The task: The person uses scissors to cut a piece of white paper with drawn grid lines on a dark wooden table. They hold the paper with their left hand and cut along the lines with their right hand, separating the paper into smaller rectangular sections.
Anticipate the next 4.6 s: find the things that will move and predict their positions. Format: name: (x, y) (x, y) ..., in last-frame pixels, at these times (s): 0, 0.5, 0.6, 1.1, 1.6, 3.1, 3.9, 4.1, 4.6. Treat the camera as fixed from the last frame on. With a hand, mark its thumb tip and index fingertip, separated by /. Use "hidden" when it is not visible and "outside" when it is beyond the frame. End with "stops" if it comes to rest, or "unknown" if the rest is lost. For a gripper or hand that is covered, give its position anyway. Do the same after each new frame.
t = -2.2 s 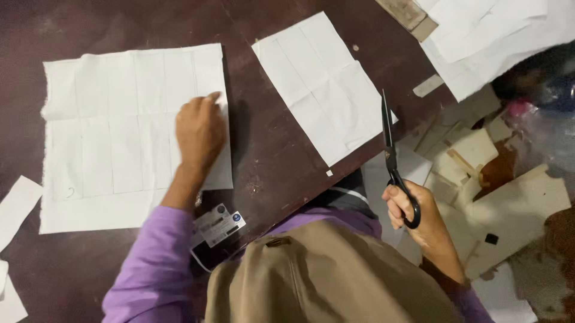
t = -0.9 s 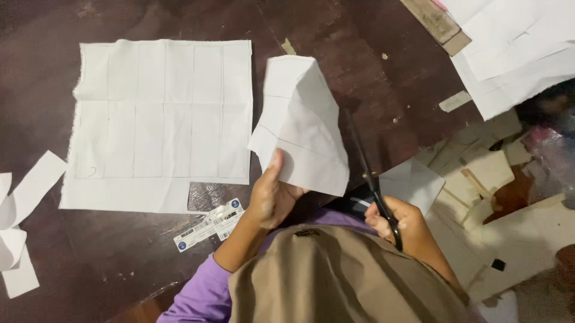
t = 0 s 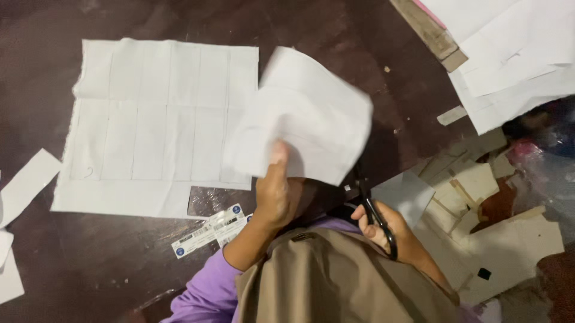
black scissors: (363, 194) (342, 196) (341, 192) (345, 186) (345, 185) (341, 196) stops
small white lined sheet: (304, 118) (255, 132) (254, 126) (266, 124) (150, 159) (239, 170) stops
left hand: (280, 158)/(288, 145) (278, 151)/(283, 146) (282, 155)/(283, 151) (288, 136)/(291, 143) (207, 168)/(204, 162) (293, 174)/(306, 175) (296, 175)/(306, 177) (296, 175)/(305, 176) (291, 174)/(305, 177)
right hand: (360, 226)/(355, 214) (355, 243)/(343, 230) (352, 238)/(340, 226) (357, 216)/(347, 223) (357, 217)/(346, 219) (354, 225)/(349, 233) (352, 223)/(347, 232) (352, 225)/(350, 234) (350, 228)/(355, 238)

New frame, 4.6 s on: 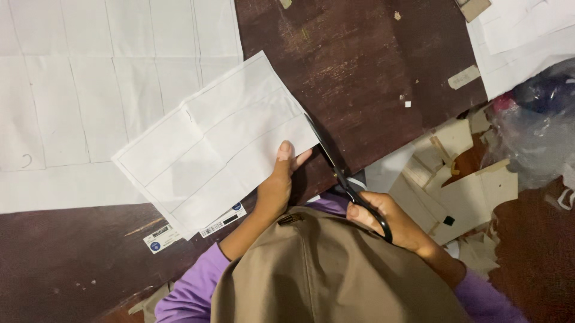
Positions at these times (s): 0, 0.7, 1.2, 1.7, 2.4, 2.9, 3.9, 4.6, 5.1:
small white lined sheet: (216, 145) (219, 149) (219, 151) (219, 150) (231, 150) (235, 151) stops
large white grid-lined sheet with frayed edge: (112, 88) (112, 88) (112, 88) (112, 88) (112, 88) (125, 87) (131, 89) stops
left hand: (279, 150)/(294, 150) (299, 151)/(278, 151) (297, 163)/(283, 157) (302, 150)/(287, 161) (259, 93)/(228, 68) (249, 92)/(239, 99) (256, 100)/(248, 105) (257, 104)/(251, 106) (257, 104)/(253, 107)
right hand: (347, 209)/(352, 220) (345, 201)/(343, 212) (344, 202)/(342, 212) (341, 201)/(342, 213) (344, 208)/(347, 209) stops

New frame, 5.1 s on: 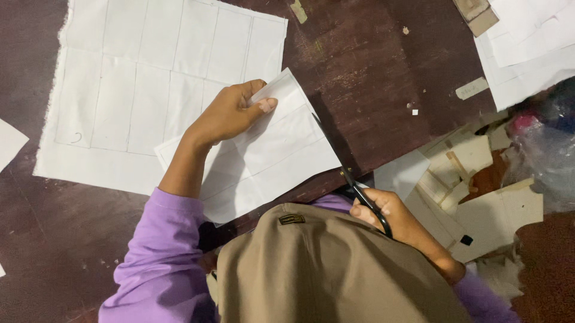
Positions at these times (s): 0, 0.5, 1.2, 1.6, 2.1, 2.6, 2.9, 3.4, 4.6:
small white lined sheet: (252, 153) (255, 154) (259, 161) (258, 162) (256, 160) (258, 163) (258, 164) stops
left hand: (272, 108)/(268, 111) (273, 108)/(271, 108) (283, 117)/(284, 115) (283, 117)/(288, 115) (279, 114)/(284, 109) (284, 120)/(290, 115) (284, 120)/(292, 116) (287, 123)/(295, 117) (287, 129)/(297, 124)

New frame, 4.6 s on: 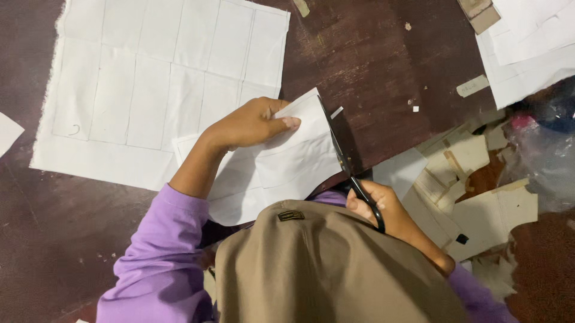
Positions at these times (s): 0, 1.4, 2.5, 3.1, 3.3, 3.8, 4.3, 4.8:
black scissors: (345, 164) (398, 165) (364, 186) (372, 195) (364, 196) (359, 186) stops
small white lined sheet: (262, 162) (273, 94) (261, 93) (266, 94) (264, 97) stops
left hand: (290, 123)/(300, 118) (322, 111)/(328, 80) (269, 174)/(275, 169) (329, 154)/(333, 153) (330, 157)/(334, 156) stops
right hand: (344, 202)/(348, 204) (387, 195)/(378, 201) (367, 215)/(377, 226) (380, 239)/(375, 239) (377, 234)/(367, 233) (369, 226)/(361, 226) (370, 225)/(364, 226) (368, 232)/(364, 228)

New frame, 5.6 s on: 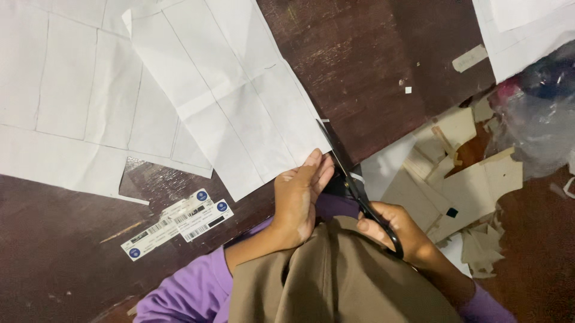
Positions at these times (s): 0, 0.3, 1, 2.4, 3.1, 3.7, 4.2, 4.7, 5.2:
black scissors: (349, 183) (350, 181) (350, 176) (347, 165) (346, 162) (345, 157) (339, 152) (335, 144) (332, 136)
small white lined sheet: (231, 92) (234, 93) (238, 93) (249, 97) stops
left hand: (318, 157)/(324, 156) (323, 157)/(327, 156) (326, 158)/(330, 162) (304, 110)/(286, 68) (304, 115)/(282, 71) stops
right hand: (360, 223)/(360, 227) (362, 220)/(360, 222) (353, 211)/(356, 222) (354, 192)/(352, 209) (346, 181)/(346, 199) (344, 179)/(342, 194) (338, 173)/(340, 190) (332, 168)/(336, 185) (330, 160)/(332, 179)

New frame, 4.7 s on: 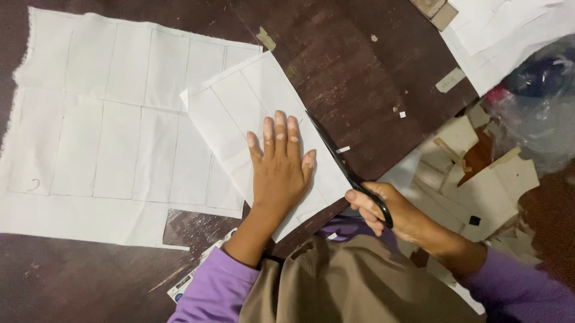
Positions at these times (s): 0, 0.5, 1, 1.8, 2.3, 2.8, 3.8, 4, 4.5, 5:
black scissors: (346, 170) (342, 164) (338, 160) (332, 151) (328, 145) (323, 139) (314, 122) (309, 115) (305, 109) (304, 103)
right hand: (347, 192)/(353, 207) (344, 185)/(349, 202) (339, 179)/(345, 197) (334, 174)/(342, 189) (330, 166)/(339, 183) (324, 158)/(334, 176) (313, 141)/(323, 158) (309, 131)/(319, 151) (305, 125)/(315, 145) (305, 118)/(314, 139)

